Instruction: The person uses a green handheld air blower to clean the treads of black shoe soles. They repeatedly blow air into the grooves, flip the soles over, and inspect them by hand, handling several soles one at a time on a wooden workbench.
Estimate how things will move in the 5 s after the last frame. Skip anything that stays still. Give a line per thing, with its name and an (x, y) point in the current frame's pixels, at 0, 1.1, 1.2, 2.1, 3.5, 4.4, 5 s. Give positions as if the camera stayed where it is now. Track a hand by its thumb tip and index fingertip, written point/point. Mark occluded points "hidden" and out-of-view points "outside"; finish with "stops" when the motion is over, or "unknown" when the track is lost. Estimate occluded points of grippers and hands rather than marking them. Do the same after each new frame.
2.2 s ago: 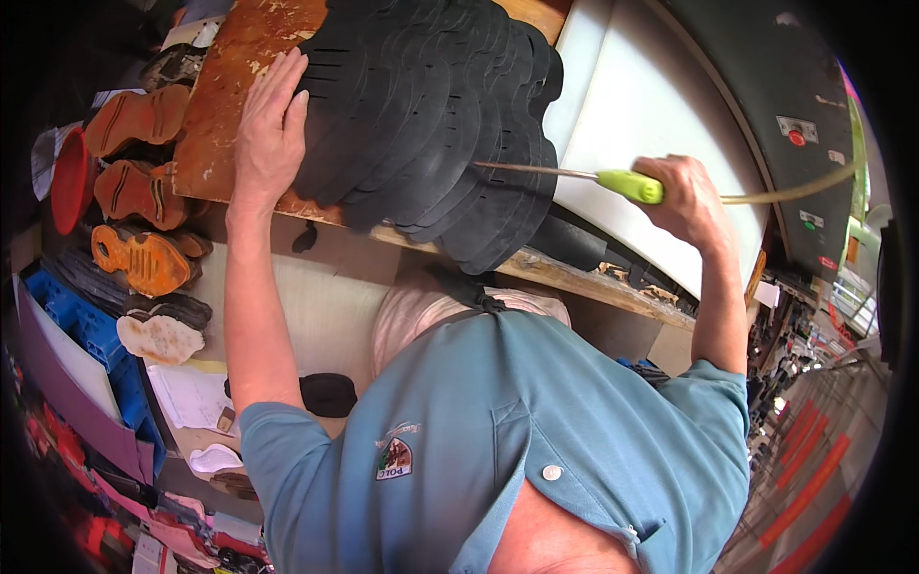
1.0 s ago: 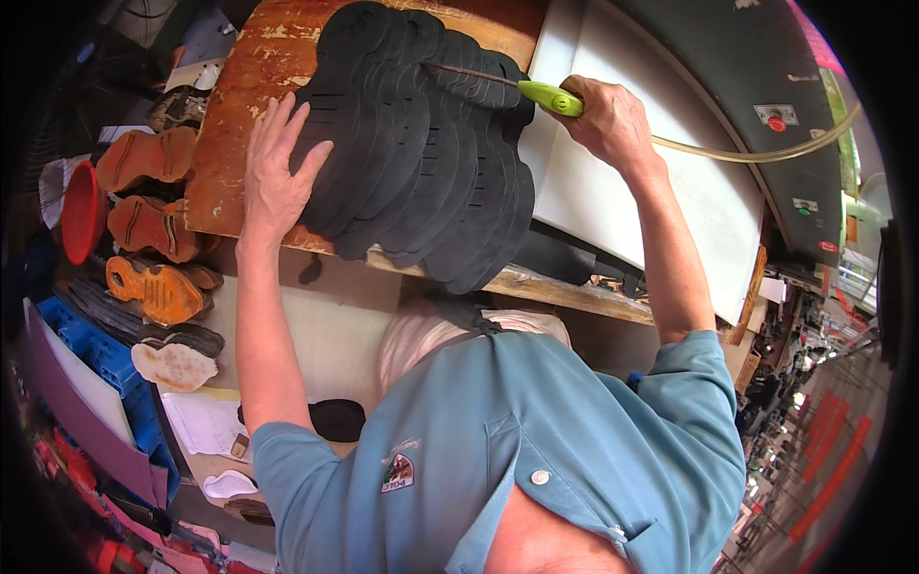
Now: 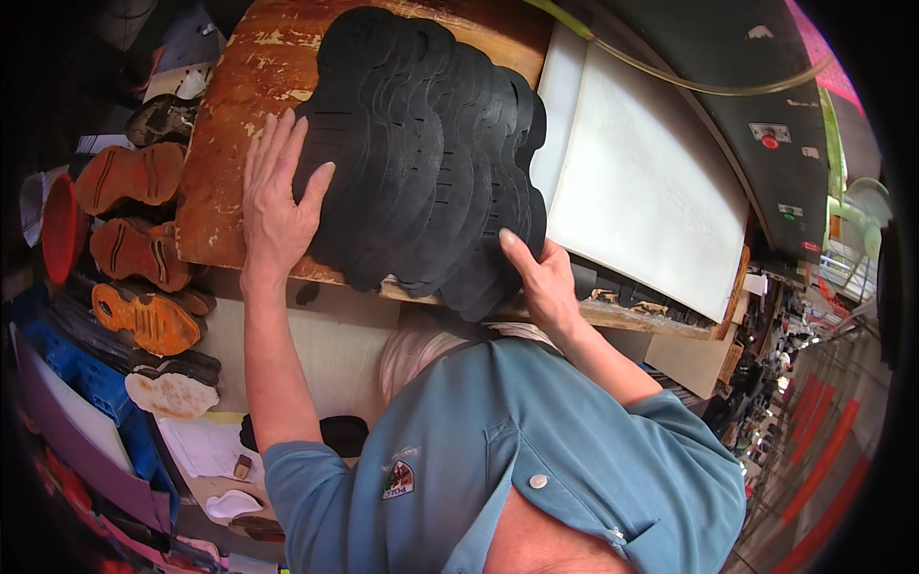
stack of black shoe soles: (422, 161) (359, 147) (356, 143) (392, 167) (378, 180) (359, 183) (355, 207)
left hand: (325, 163)/(304, 118) (261, 237)/(288, 168) (275, 267)/(293, 177) (349, 216)/(346, 136) (317, 246)/(270, 162) (331, 242)/(283, 161) (343, 263)/(265, 163)
right hand: (505, 238)/(492, 236) (379, 272)/(377, 200) (388, 300)/(370, 214) (436, 189)/(363, 94) (465, 197)/(436, 83) (414, 197)/(367, 99) (423, 230)/(364, 132)

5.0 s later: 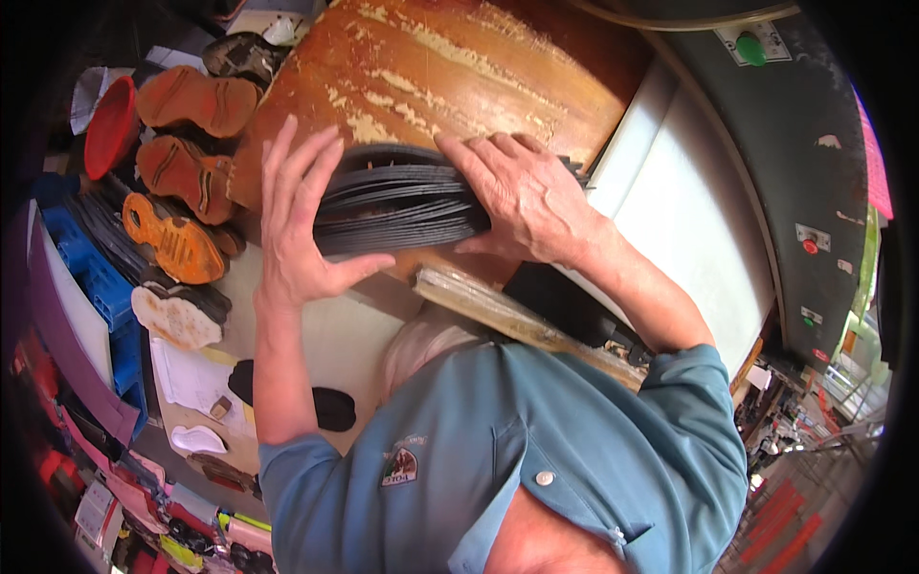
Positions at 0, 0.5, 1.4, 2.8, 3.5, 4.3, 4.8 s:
stack of black shoe soles: (416, 201) (382, 192) (402, 153) (374, 162) (326, 309) (291, 414) (289, 383)
left hand: (389, 249)/(346, 134) (262, 237)/(276, 108) (375, 239)/(298, 112) (374, 193)/(317, 138) (257, 348)/(283, 283) (278, 435)/(265, 416) (292, 396)/(274, 403)
right hand: (471, 241)/(445, 133) (447, 236)/(454, 142) (433, 288)/(425, 140) (427, 173)/(468, 74) (409, 393)/(386, 308) (346, 436)/(325, 392) (329, 398)/(324, 357)

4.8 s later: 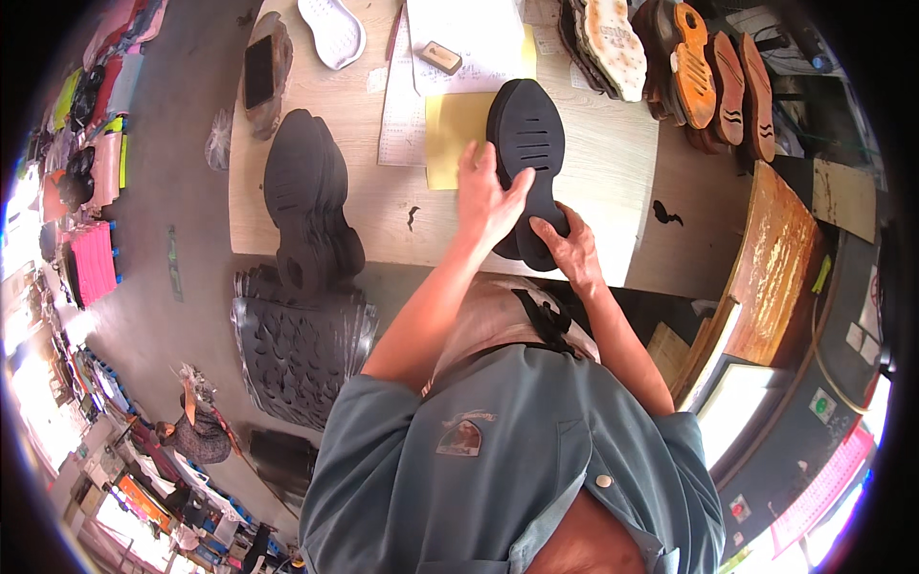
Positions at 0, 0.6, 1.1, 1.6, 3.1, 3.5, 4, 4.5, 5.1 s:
stack of black shoe soles: hidden hidden (319, 202) (319, 209) (421, 143) (477, 155) (622, 214) (723, 300) (724, 343)
pile of black shoe soles: (310, 201) (309, 209) (290, 210) (277, 225) (315, 194) (348, 192) stops
left hand: (525, 173)/(483, 144) (279, 191)/(285, 200) (256, 218)/(281, 214) (242, 255)/(258, 240) (275, 202)/(294, 195) (294, 175)/(271, 173) (535, 173)/(611, 191) (682, 250)/(704, 265) (705, 327)/(712, 332)
right hand: (532, 222)/(557, 204) (345, 228)/(363, 186) (301, 249)/(327, 199) (324, 224)/(352, 186) (427, 148)/(423, 139) (515, 142)/(488, 131) (677, 255)/(658, 192) (755, 337)/(750, 304) (755, 368)/(748, 346)

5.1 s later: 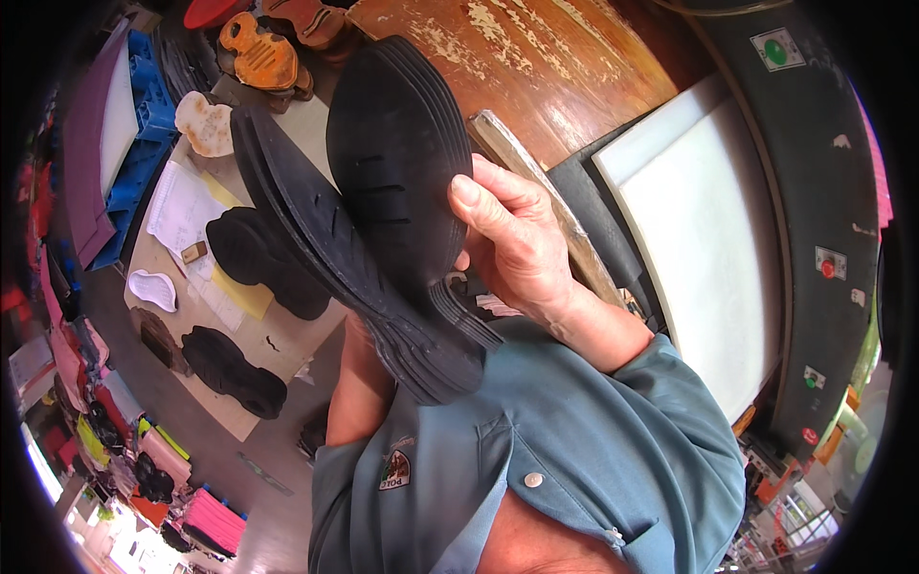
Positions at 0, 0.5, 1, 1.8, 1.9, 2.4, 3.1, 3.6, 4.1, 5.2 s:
stack of black shoe soles: (381, 222) (391, 245) (434, 121) (552, 11) (554, 8) (628, 21) (653, 54) (621, 82) (653, 70) (653, 69)
left hand: (342, 245)/(424, 203) (339, 233)/(414, 192) (357, 195)/(429, 163) (402, 146)/(484, 137) (394, 137)/(472, 125) (477, 97)/(479, 74) (579, 129)/(564, 53) (512, 70)/(519, 82) (531, 82)/(526, 88) (574, 122)/(551, 80)
right hand: (448, 183)/(416, 178) (464, 176)/(448, 205) (505, 138)/(484, 164) (553, 111)/(520, 79) (555, 108)/(520, 76) (592, 79)/(574, 75) (600, 81)/(590, 82) (594, 97)/(589, 97) (608, 93)/(596, 93) (572, 138)/(586, 117)

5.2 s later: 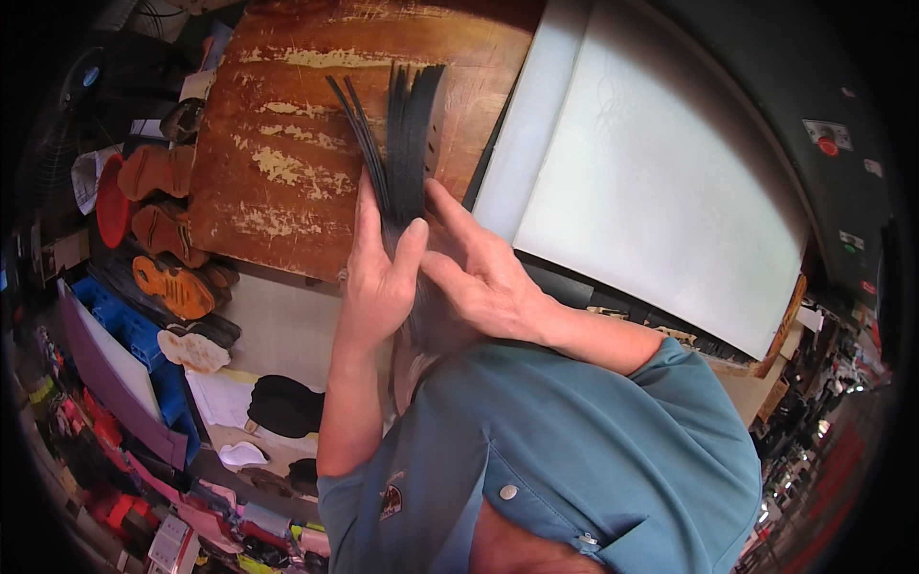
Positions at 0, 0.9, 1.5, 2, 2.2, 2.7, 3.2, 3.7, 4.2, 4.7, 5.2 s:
green handheld air blower: hidden hidden hidden (569, 259) (583, 273) (616, 262) (611, 245) (592, 265) (597, 237) (606, 224) (604, 255)
stack of black shoe soles: (405, 187) (463, 210) (467, 229) (467, 229) (467, 229) (433, 203) (421, 206) (408, 201) (396, 195) (390, 198) (385, 193)
left hand: (417, 222)/(375, 170) (445, 224)/(393, 157) (320, 181)/(320, 150) (519, 233)/(539, 193) (560, 294)/(550, 247) (397, 200)/(376, 148) (360, 205)/(340, 154) (345, 199)/(322, 150) (344, 195)/(298, 145) (359, 197)/(298, 140) unknown
right hand: (421, 254)/(435, 181) (360, 4)/(365, 4) outside (582, 291)/(583, 248) (604, 280)/(601, 254) (648, 256)/(654, 249) (628, 249)/(633, 239) (622, 251)/(628, 242) (619, 245)/(624, 234) (630, 233)/(631, 221) (633, 248)/(635, 236)

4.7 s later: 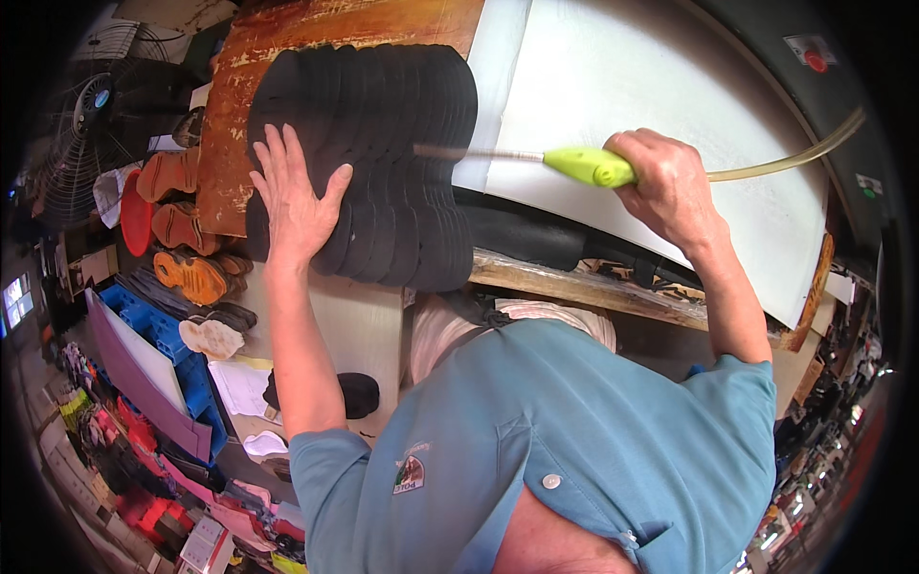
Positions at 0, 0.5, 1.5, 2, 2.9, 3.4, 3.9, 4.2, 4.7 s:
green handheld air blower: (589, 166) (592, 198) (623, 198) (576, 195) (392, 157) (413, 172) (525, 161) (593, 172) (618, 174)
stack of black shoe soles: (370, 165) (366, 162) (359, 156) (347, 150) (338, 148) (342, 146) stops
right hand: (618, 173)/(615, 158) (623, 189)/(621, 174) (649, 204)/(647, 192) (612, 199)/(608, 183) (426, 134)/(435, 125) (451, 155)/(455, 147) (553, 158)/(554, 149) (612, 178)/(618, 166) (636, 184)/(645, 174)

